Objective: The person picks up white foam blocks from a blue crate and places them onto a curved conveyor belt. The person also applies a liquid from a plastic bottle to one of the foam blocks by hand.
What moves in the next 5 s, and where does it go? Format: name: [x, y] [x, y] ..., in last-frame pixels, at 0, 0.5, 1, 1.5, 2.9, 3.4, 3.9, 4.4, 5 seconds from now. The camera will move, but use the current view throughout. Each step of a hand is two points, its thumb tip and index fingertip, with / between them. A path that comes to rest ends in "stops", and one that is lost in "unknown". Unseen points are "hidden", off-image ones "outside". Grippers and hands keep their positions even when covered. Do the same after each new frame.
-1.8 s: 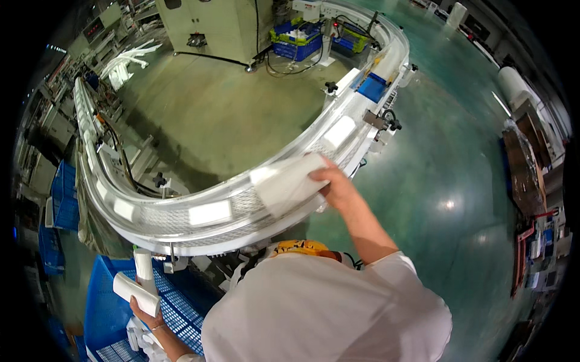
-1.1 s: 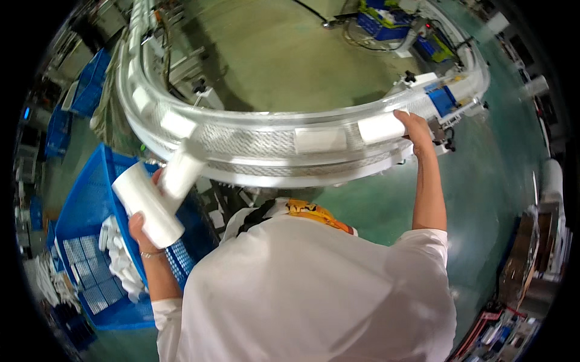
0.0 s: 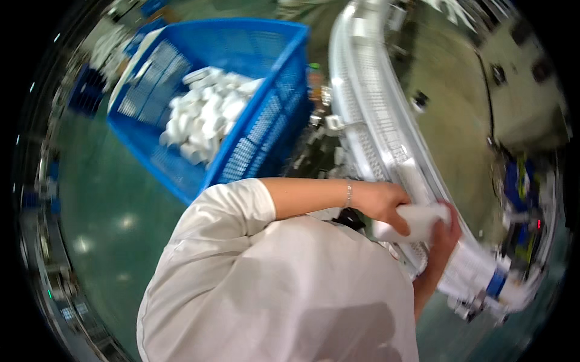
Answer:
white foam block: hidden [259, 133] [264, 135] [267, 56] [419, 181] hidden hidden hidden hidden
white foam block: hidden [243, 175] [243, 175] [243, 175] [252, 182] [269, 57] [435, 183] hidden hidden
left hand: [401, 228]/[403, 210] [229, 117]/[226, 115] [267, 152]/[259, 133] [249, 72]/[270, 46] [246, 195]/[248, 182] [262, 84]/[270, 68] [259, 116]/[259, 104] [273, 118]/[283, 106] [195, 33]/[203, 36]
right hand: [444, 223]/[448, 207] [471, 236]/[474, 240] [428, 157]/[428, 156] [277, 59]/[311, 35] [436, 185]/[438, 192] [318, 64]/[339, 41] [445, 176]/[448, 182] [432, 189]/[430, 194] [383, 135]/[407, 125]

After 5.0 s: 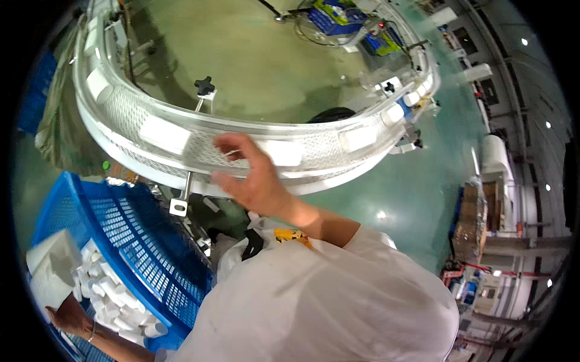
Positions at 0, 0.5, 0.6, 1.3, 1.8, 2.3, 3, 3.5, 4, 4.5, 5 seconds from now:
pair of white foam blocks: [53, 269] [232, 159] [233, 157] [205, 147] [206, 147] [230, 167] [236, 183] [272, 156] [298, 151] [298, 141] [301, 145]
pair of white foam blocks: hidden hidden hidden hidden hidden hidden hidden hidden [78, 284] [79, 273] [74, 259]
left hand: [47, 296]/[48, 282] [189, 205]/[181, 177] [184, 205]/[170, 186] [126, 293]/[119, 294] [145, 300]/[137, 294] [141, 289]/[134, 281] [121, 304]/[111, 293] unknown
right hand: [218, 182]/[222, 142] [304, 136]/[283, 127] [322, 130]/[291, 118] [238, 148]/[216, 131] [232, 151]/[217, 131] [261, 178]/[246, 160] [264, 180]/[244, 170] [300, 162]/[287, 143] [326, 157]/[312, 138] [328, 147]/[311, 136] [324, 149]/[309, 143]

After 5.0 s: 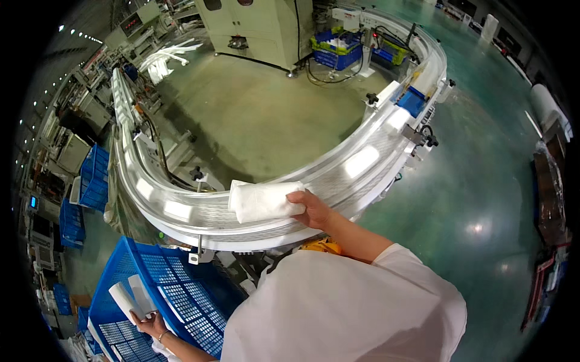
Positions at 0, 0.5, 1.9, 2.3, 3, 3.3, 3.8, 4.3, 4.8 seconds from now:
pair of white foam blocks: [266, 201] [350, 162] hidden hidden hidden hidden hidden hidden hidden
pair of white foam blocks: [132, 299] [130, 303] [219, 222] [333, 170] hidden hidden hidden hidden hidden
white foam block: hidden hidden hidden hidden hidden [183, 313] [162, 318] [131, 291] [131, 243]
left hand: [131, 314]/[131, 310] [130, 318]/[134, 312] [211, 244]/[217, 235] [252, 246]/[245, 240] [187, 324]/[180, 327] [189, 311]/[176, 310] [160, 322]/[158, 313] [140, 300]/[145, 291] [178, 310]/[167, 308]
right hand: [288, 197]/[278, 196] [361, 153]/[354, 151] [319, 176]/[321, 159] [340, 155]/[341, 146] [198, 216]/[197, 210] [177, 232]/[178, 227] [134, 270]/[128, 268] [124, 285]/[123, 271] [126, 226]/[136, 235]

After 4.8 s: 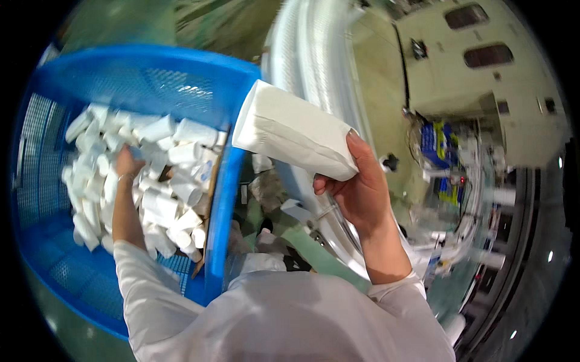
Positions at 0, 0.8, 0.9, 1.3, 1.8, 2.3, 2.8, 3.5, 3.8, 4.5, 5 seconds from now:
clear plastic bottle with green cap and orange label: [265, 148] [265, 148] [265, 148] [265, 148] [265, 148] hidden hidden hidden hidden outside [172, 337]
white foam block with loose flap: hidden [356, 264] [371, 276] [377, 296] [332, 315] outside [201, 353] [128, 286] [131, 290] [124, 286] outside
white foam block: [295, 129] [375, 232] hidden hidden hidden hidden hidden hidden hidden hidden hidden
left hand: [141, 163]/[129, 145] [356, 280]/[354, 224] [375, 289]/[371, 242] [375, 314]/[374, 289] [313, 332]/[315, 322] outside outside/[203, 321] [127, 296]/[120, 266] [134, 298]/[128, 274] [123, 298]/[120, 262] outside/[160, 343]
right hand: [359, 135]/[321, 136] [388, 249]/[399, 229] [378, 276]/[394, 243] [376, 300]/[384, 275] [350, 307]/[339, 290] [319, 355]/[326, 360] [269, 309]/[258, 296] [229, 81]/[231, 73] [223, 97]/[230, 89] unknown

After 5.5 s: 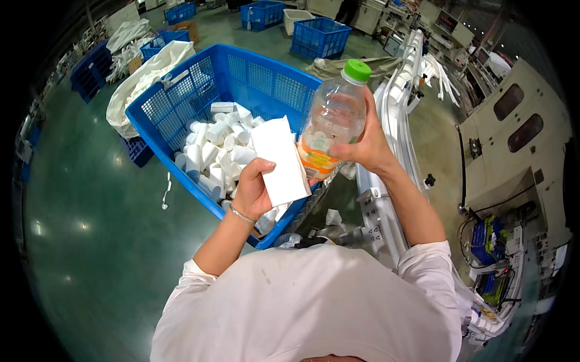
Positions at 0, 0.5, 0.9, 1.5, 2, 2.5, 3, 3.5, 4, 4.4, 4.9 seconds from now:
clear plastic bottle with green cap and orange label: [333, 122] [359, 133] [350, 137] [371, 123] [377, 105] [382, 132] [383, 151] [373, 165] [390, 100] [354, 91] hidden
white foam block with loose flap: [280, 161] [286, 158] [264, 137] [295, 158] [299, 170] [301, 172] [293, 161] [285, 154] [280, 155] [262, 162] [248, 170]
left hand: [272, 164]/[299, 144] [279, 160]/[306, 146] [261, 124]/[277, 125] [287, 149]/[305, 138] [292, 162]/[316, 150] [294, 161]/[318, 149] [282, 149]/[311, 139] [269, 143]/[299, 131] [266, 145]/[288, 133] [250, 157]/[260, 146] [234, 172]/[240, 157]
right hand: [332, 155]/[354, 81] [368, 165]/[361, 110] [364, 163]/[375, 117] [382, 121]/[364, 107] [391, 103]/[359, 90] [399, 132]/[362, 119] [398, 144]/[372, 135] [392, 174]/[376, 143] [390, 98]/[399, 93] [352, 89]/[368, 85] [325, 126]/[332, 127]

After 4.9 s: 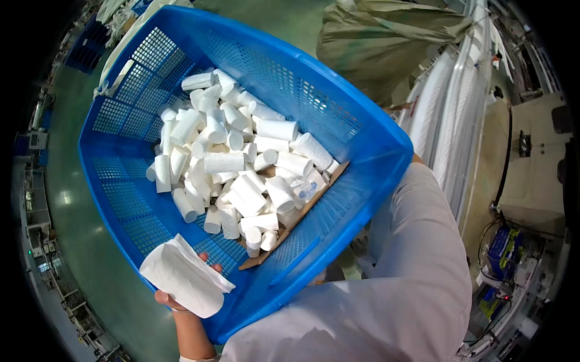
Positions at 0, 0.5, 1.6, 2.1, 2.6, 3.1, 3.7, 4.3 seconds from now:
white foam block with loose flap: [185, 277] [192, 280] outside outside outside [415, 314] hidden hidden
left hand: [164, 299]/[177, 245] [172, 300]/[195, 244] outside outside outside/[392, 358] [292, 336]/[299, 310] [240, 182]/[243, 170] [239, 200]/[238, 181]
right hand: [347, 106]/[359, 106] [364, 112]/[372, 116] outside/[203, 352] outside outside [424, 332]/[428, 325] [427, 347]/[430, 346] [435, 344]/[438, 341]

